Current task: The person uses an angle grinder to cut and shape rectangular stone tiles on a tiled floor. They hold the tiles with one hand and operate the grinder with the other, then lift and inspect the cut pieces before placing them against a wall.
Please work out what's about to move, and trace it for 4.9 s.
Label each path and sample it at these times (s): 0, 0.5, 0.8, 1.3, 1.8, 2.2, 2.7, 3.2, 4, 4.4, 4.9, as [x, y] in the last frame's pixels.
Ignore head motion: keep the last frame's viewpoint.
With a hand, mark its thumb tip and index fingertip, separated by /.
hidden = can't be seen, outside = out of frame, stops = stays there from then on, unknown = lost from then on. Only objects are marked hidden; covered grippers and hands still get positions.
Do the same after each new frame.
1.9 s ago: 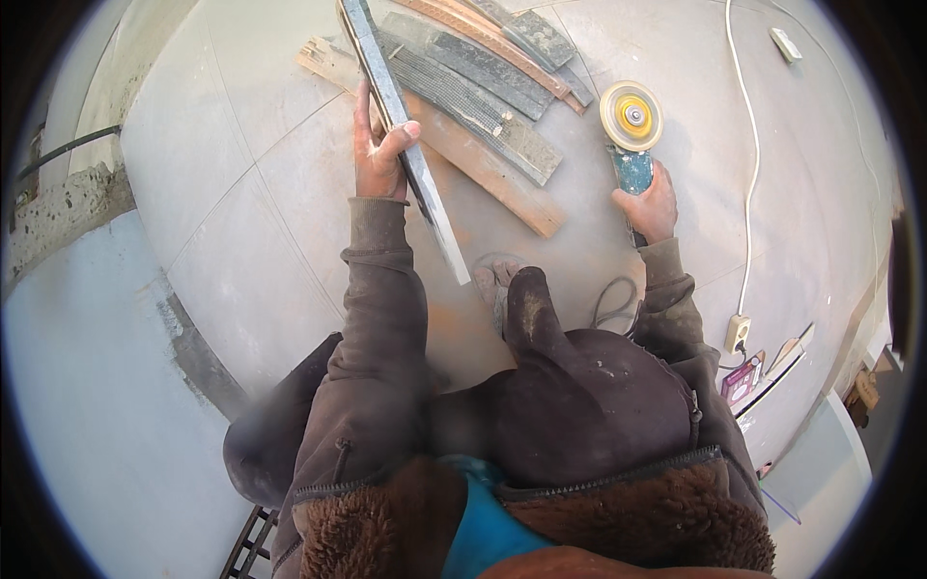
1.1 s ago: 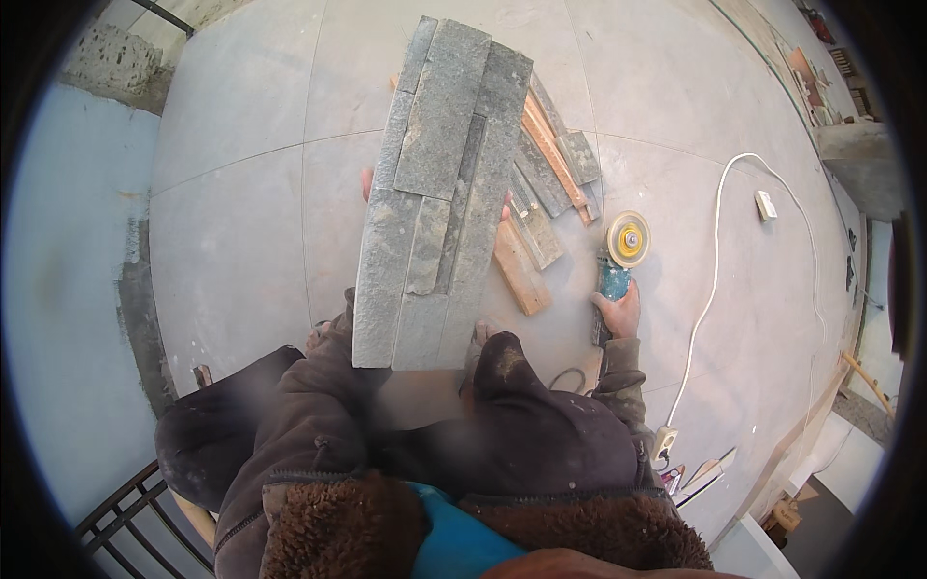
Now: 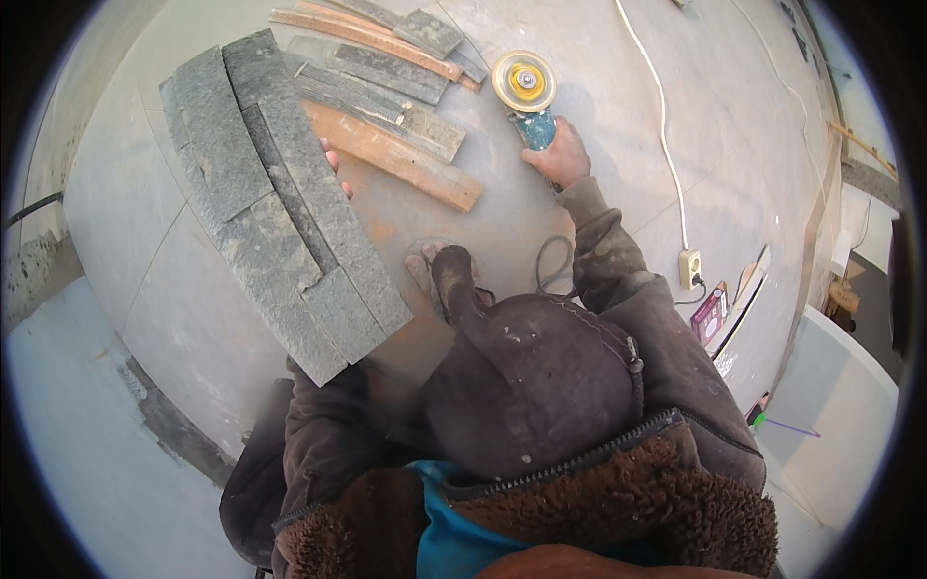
grey stacked-stone cladding panel: [275, 206] [268, 214] [267, 215] [266, 216] [265, 218] [267, 220] [260, 228] [265, 224] [197, 158] [38, 180] hidden
teal angle grinder with yellow disc: [532, 117] [536, 118] [533, 116] [532, 117] [535, 123] [538, 118] [518, 103] [518, 103] [518, 103] hidden hidden
ribbed grey stone offcut strip: [380, 107] [380, 107] [380, 107] [380, 107] [380, 107] [380, 107] [371, 102] [381, 57] [396, 107] [396, 107] hidden
left hand: [258, 163]/[316, 129] [249, 168]/[297, 136] unknown
right hand: [527, 153]/[549, 126] [526, 154]/[549, 129] [525, 156]/[548, 130] [525, 159]/[551, 130] [525, 164]/[555, 136] [530, 153]/[566, 128] [398, 137]/[409, 103] [433, 70]/[433, 59] outside outside unknown

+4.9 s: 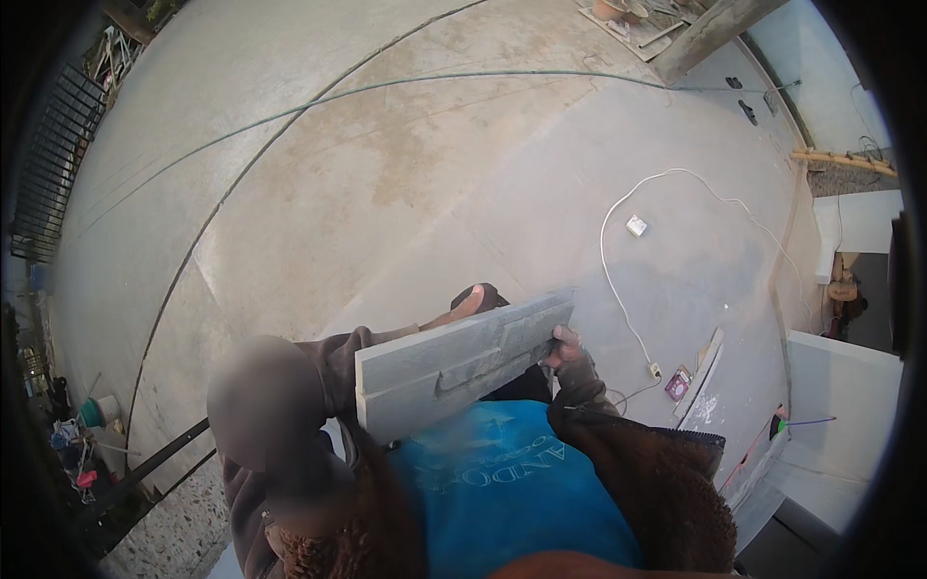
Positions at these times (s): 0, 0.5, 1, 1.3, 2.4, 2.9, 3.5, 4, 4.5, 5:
grey stacked-stone cladding panel: [466, 362] [561, 13] outside outside outside outside outside outside outside outside
left hand: [439, 271]/[523, 314] outside outside outside outside outside outside outside outside outside
right hand: [556, 328]/[538, 308] [623, 85]/[603, 79] outside outside outside outside outside outside outside outside/[762, 5]

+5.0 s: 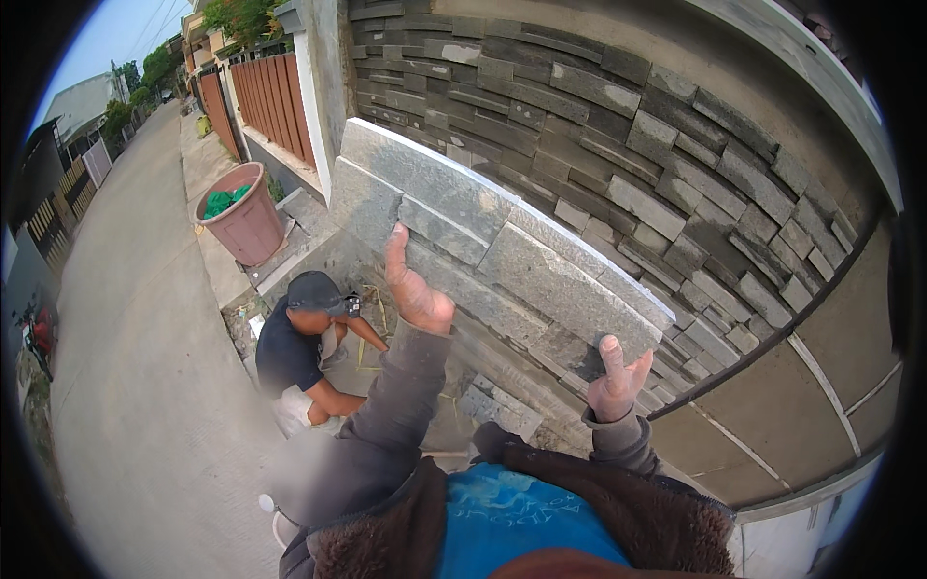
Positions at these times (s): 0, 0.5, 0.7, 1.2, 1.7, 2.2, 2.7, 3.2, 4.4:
grey stacked-stone cladding panel: [495, 249] [544, 97] [538, 47] outside outside outside [507, 0] stops
left hand: [396, 225]/[408, 206] [465, 72]/[441, 98] [469, 35]/[459, 47] [459, 0]/[445, 12] outside/[448, 12] [462, 1]/[445, 17] [462, 2]/[443, 17] [457, 1]/[438, 17] [457, 2]/[430, 15]
right hand: [607, 337]/[622, 306] [640, 140]/[656, 126] [614, 65]/[633, 53] outside outside outside outside outside outside

